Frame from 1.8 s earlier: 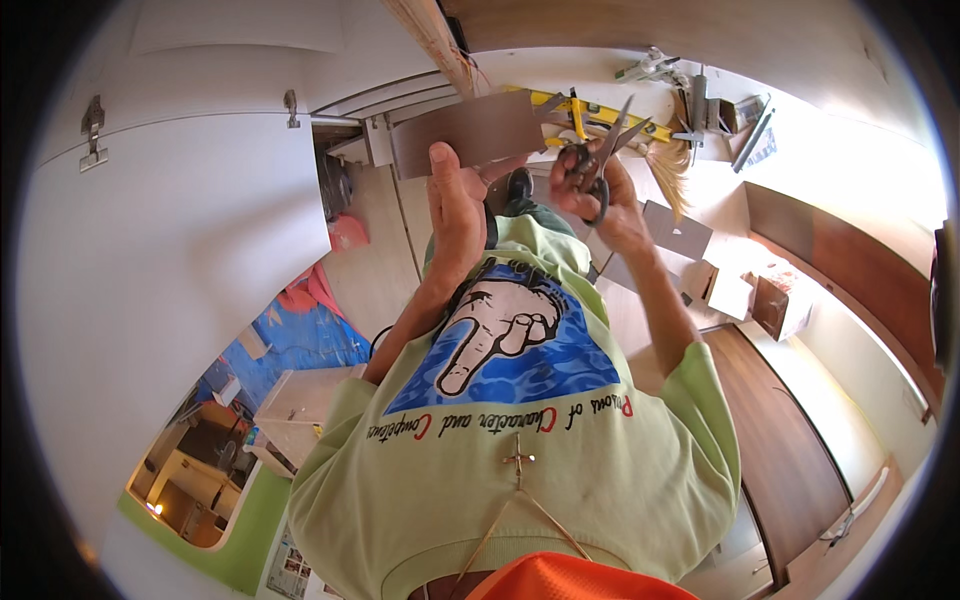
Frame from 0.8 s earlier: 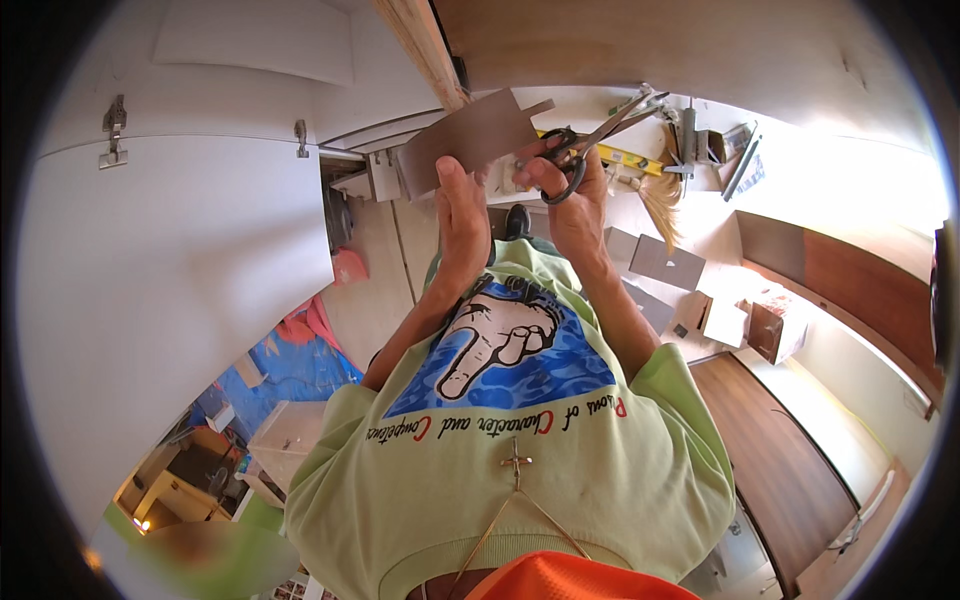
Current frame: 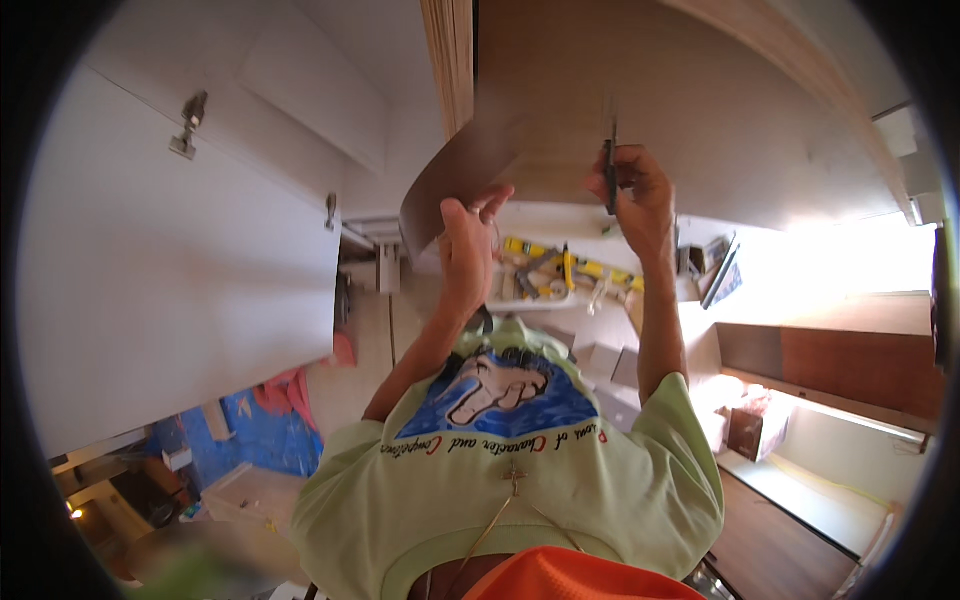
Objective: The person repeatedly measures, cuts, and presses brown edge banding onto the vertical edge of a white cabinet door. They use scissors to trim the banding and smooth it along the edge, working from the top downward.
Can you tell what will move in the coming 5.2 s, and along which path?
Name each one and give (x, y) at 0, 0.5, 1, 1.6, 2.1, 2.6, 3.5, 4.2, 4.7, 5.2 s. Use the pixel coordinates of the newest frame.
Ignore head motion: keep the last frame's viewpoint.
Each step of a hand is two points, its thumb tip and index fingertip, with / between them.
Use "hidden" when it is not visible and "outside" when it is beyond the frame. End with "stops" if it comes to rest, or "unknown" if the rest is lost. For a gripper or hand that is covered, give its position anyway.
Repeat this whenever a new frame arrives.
brown edge banding strip: (442, 180) (361, 121) (366, 99) (412, 53) (416, 23) outside hidden hidden hidden hidden
black-handled scissors: (610, 157) hidden outside outside stops
left hand: (447, 209)/(477, 170) (376, 107)/(423, 80) (387, 64)/(462, 32) (488, 78)/(532, 34) outside unknown

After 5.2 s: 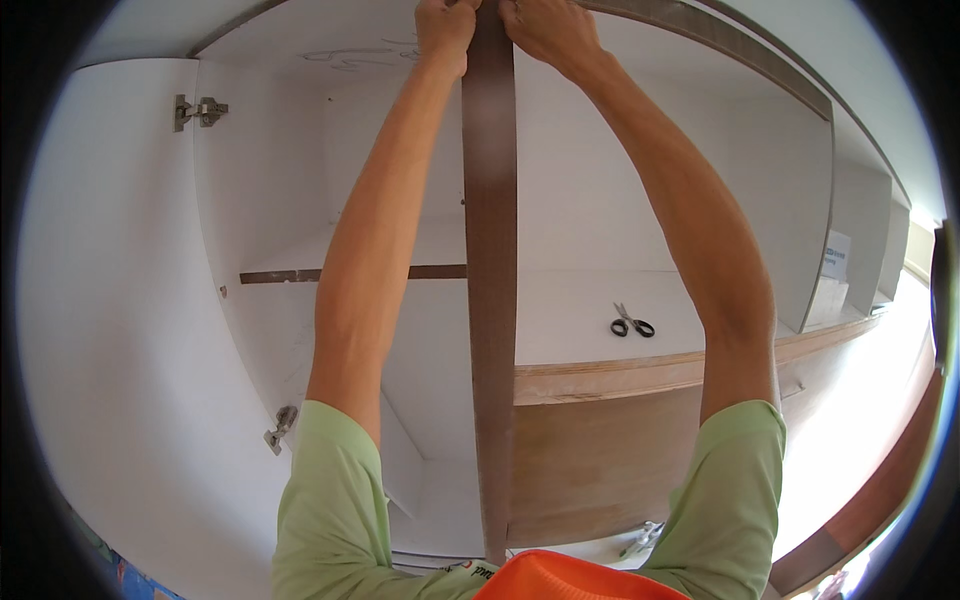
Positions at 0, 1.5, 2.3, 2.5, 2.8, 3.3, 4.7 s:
brown edge banding strip: (490, 270) (476, 274) (469, 275) (471, 271) (479, 269) (494, 266) (482, 275)
right hand: (508, 4)/outside (505, 13)/(505, 9) (503, 14)/(503, 8) (502, 8)/(510, 0) (494, 12)/outside (499, 15)/outside (500, 46)/(511, 47)

